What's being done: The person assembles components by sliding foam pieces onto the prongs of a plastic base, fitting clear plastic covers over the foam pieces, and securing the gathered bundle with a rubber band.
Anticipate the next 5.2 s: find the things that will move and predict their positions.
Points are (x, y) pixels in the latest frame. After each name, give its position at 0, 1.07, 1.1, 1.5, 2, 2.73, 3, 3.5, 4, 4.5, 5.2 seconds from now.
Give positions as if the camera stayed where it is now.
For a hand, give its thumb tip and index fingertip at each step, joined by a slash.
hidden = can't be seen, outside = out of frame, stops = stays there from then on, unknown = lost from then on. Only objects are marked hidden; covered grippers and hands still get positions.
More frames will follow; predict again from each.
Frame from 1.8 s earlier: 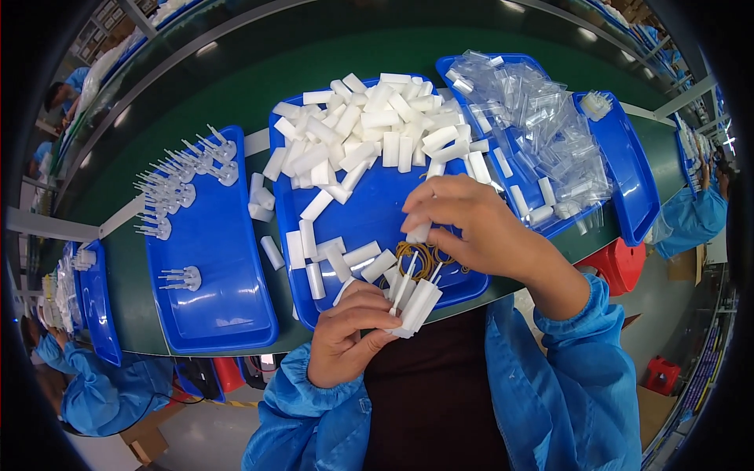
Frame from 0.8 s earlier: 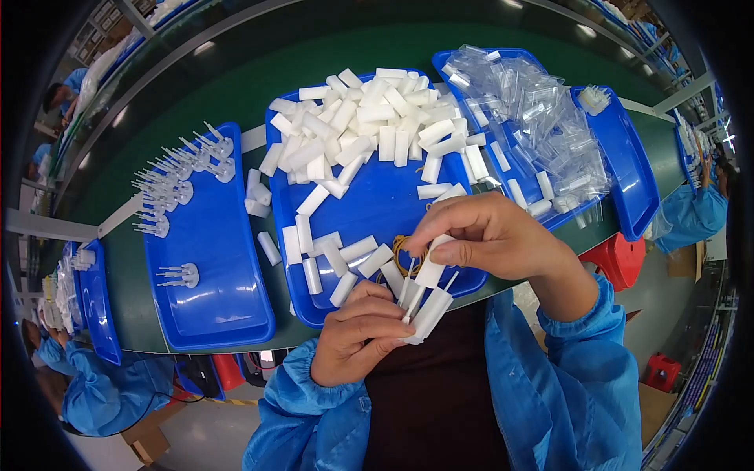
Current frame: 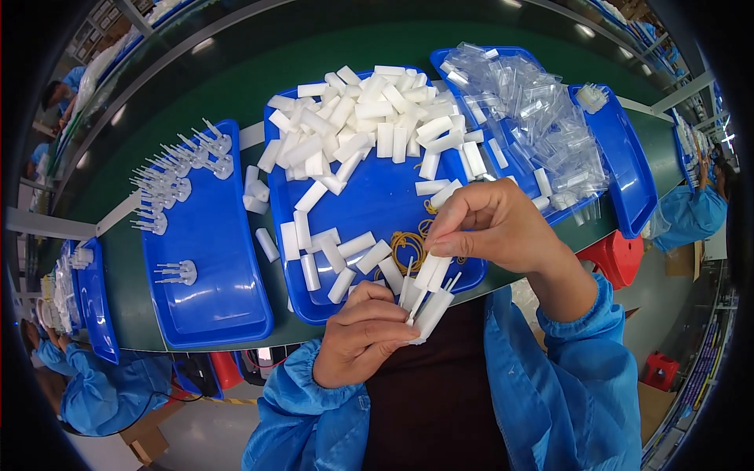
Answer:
white pronged plastic base: (413, 324) (404, 320) (402, 320) (326, 309) (353, 307) (413, 304) (413, 301) (418, 306) (422, 314) (411, 309) (416, 291)
white foam piece: (434, 270) (412, 305) (410, 305) (342, 286) (361, 287) (428, 289) (428, 286) (431, 292) (438, 300) (435, 302) hidden
white foam piece: (356, 245) (356, 245) (356, 245) (356, 245) (384, 213) (414, 215) (419, 213) (424, 241) (430, 257) (418, 296) hidden
left hand: (410, 346)/(417, 330) (404, 333)/(392, 308) (403, 334)/(389, 308) (338, 323)/(309, 315) (359, 326)/(343, 313) (412, 325)/(411, 310) (411, 324)/(410, 309) (414, 328)/(416, 312) (417, 334)/(421, 321) (413, 324)/(393, 302) (432, 295)/(422, 272)
right hand: (435, 249)/(435, 242) (425, 293)/(423, 283) (422, 294)/(420, 285) (367, 241)/(357, 223) (391, 219)/(384, 208) (417, 206)/(389, 183) (425, 202)/(394, 182) (426, 226)/(404, 198) (434, 248)/(432, 236) (424, 288)/(421, 278) (428, 298)/(428, 283)

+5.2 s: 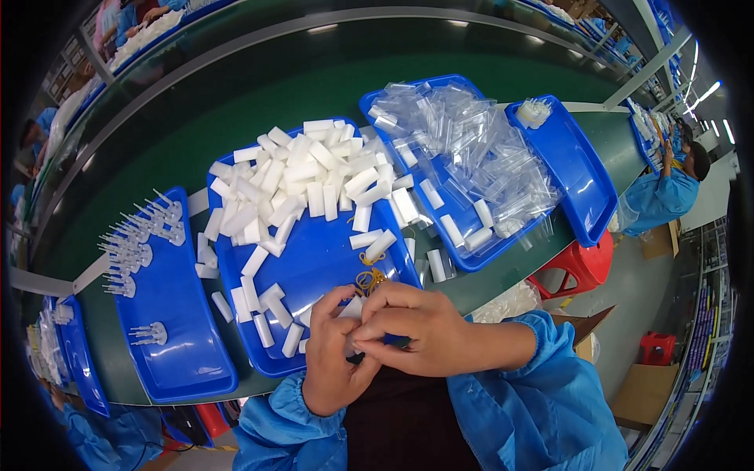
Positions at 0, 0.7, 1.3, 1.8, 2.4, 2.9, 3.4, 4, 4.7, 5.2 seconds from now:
white pronged plastic base: (357, 341) (352, 340) (330, 320) (333, 323) (333, 320) (331, 323) stops
clear plastic cover: hidden hidden (448, 175) (380, 269) (380, 277) (362, 292) (360, 294) (358, 293) (355, 294) (354, 300)
left hand: (377, 341)/(362, 323) (367, 352)/(356, 338) (346, 331)/(342, 307) (351, 331)/(345, 309) (352, 328)/(346, 307) (348, 329)/(339, 312) (342, 324)/(333, 312) (340, 319)/(332, 311) (350, 327)/(339, 315) (348, 334)/(328, 301)
right hand: (367, 348)/(363, 336) (460, 191)/(457, 178) (449, 191)/(438, 163) (362, 269)/(353, 236) (379, 276)/(364, 237) (362, 292)/(344, 260) (364, 289)/(354, 268) (362, 292)/(356, 274) (353, 303)/(349, 282) (366, 299)/(364, 277)

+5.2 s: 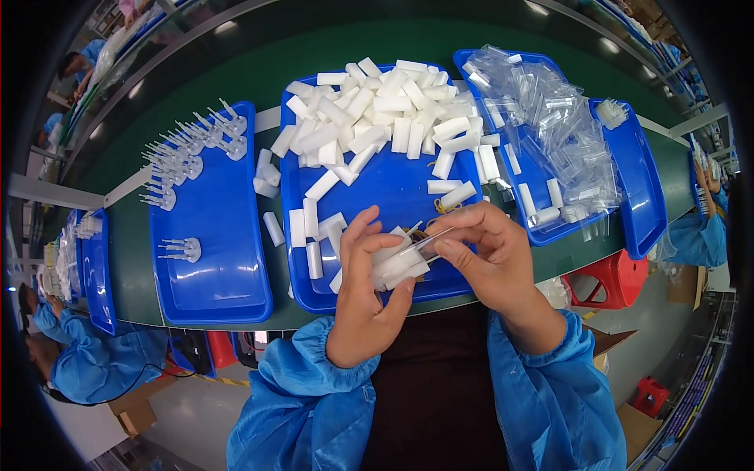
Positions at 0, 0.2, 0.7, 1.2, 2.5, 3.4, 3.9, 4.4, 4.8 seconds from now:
white pronged plastic base: (389, 268) (391, 274) (393, 278) (408, 268) (390, 266) (393, 260) (393, 261) (397, 262) (402, 264)
clear plastic cover: (426, 244) (412, 267) (412, 281) (427, 273) hidden hidden hidden hidden hidden
clear plastic cover: hidden hidden hidden hidden hidden (543, 152) (460, 245) (489, 210) (454, 229)
left hand: (406, 281)/(395, 241) (398, 298)/(387, 230) (402, 304)/(392, 254) (401, 274)/(398, 226) (366, 241)/(397, 215) (395, 258)/(404, 247) (402, 257)/(405, 245) (407, 266)/(404, 250) (412, 271)/(411, 252)
right hand: (439, 246)/(441, 222) (433, 257)/(434, 242) (423, 277)/(426, 261) (427, 289)/(432, 245) (539, 152)/(535, 145) (529, 160)/(528, 148) (437, 268)/(435, 254) (456, 236)/(451, 203) (449, 225)/(438, 190)

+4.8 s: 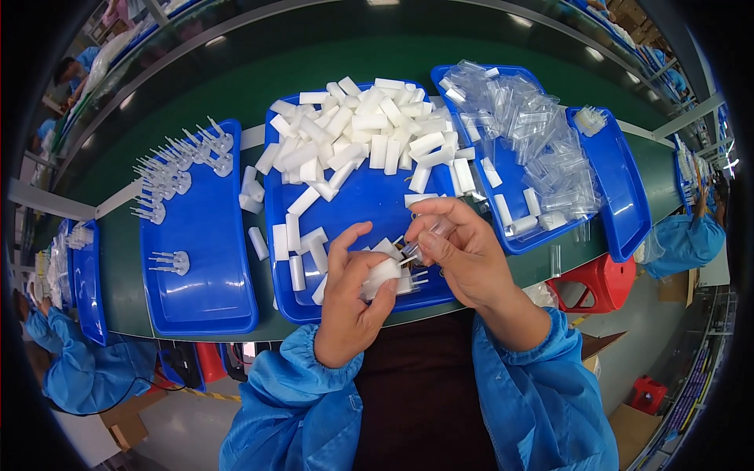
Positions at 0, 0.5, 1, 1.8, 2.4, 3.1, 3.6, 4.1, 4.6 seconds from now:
clear plastic cover: (429, 240) (423, 242) (420, 241) (418, 245) (416, 246) (411, 251) stops
right hand: (423, 237)/(413, 204) (416, 235)/(407, 208) (421, 236)/(408, 216) (416, 248)/(410, 218) (416, 250)/(417, 226) (414, 257)/(416, 231) (420, 259)/(414, 225) (422, 256)/(419, 235) (417, 263)/(420, 245)

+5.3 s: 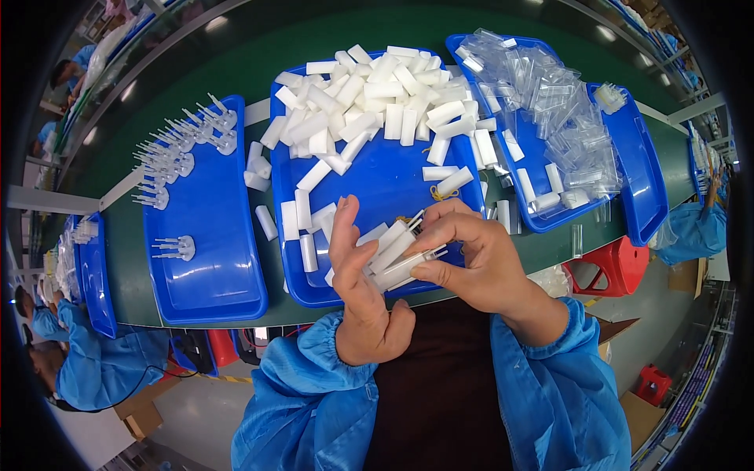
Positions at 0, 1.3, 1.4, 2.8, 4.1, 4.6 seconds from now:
white pronged plastic base: (386, 267) (418, 264) (418, 261) (398, 245) stops
clear plastic cover: (577, 239) (574, 234) (574, 235) (436, 210) (443, 221) (439, 231)
left hand: (391, 296)/(372, 239) (415, 265)/(414, 249) (416, 265)/(416, 249) (408, 254)/(403, 231) (411, 255)/(402, 240) (405, 258)/(400, 240)
right hand: (413, 276)/(413, 252) (568, 243)/(583, 231) (567, 244)/(581, 231) (445, 206)/(431, 176) (444, 228)/(438, 190) (443, 233)/(444, 211)

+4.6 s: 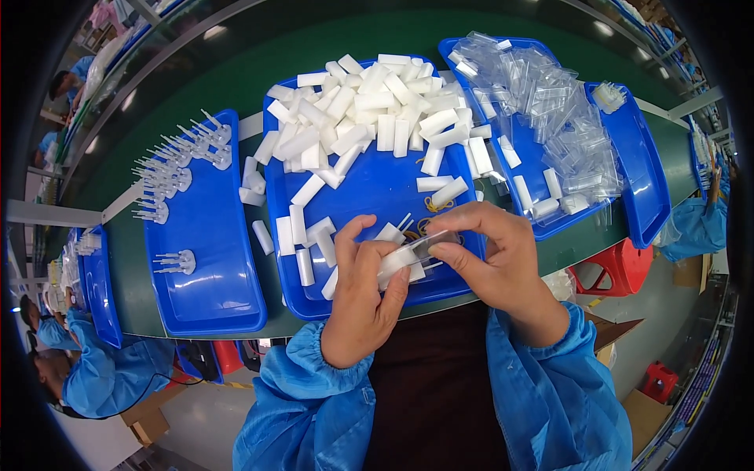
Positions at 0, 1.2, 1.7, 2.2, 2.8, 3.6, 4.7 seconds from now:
white pronged plastic base: (394, 261) (384, 273) (392, 269) (409, 275) (412, 265) (421, 275) (419, 280)
clear plastic cover: (432, 245) (406, 272) (409, 273) (421, 281) (425, 277) (434, 288) (416, 282)
left hand: (400, 270)/(395, 253) (398, 296)/(363, 234) (398, 289)/(383, 243) (425, 295)/(412, 244) (421, 289)/(420, 262) (433, 298)/(435, 274) (426, 292)/(421, 270)
right hand: (437, 246)/(438, 223) (407, 279)/(417, 240) (413, 290)/(415, 255) (431, 291)/(434, 257) (456, 284)/(446, 267) (464, 292)/(465, 284) (441, 302)/(444, 290)

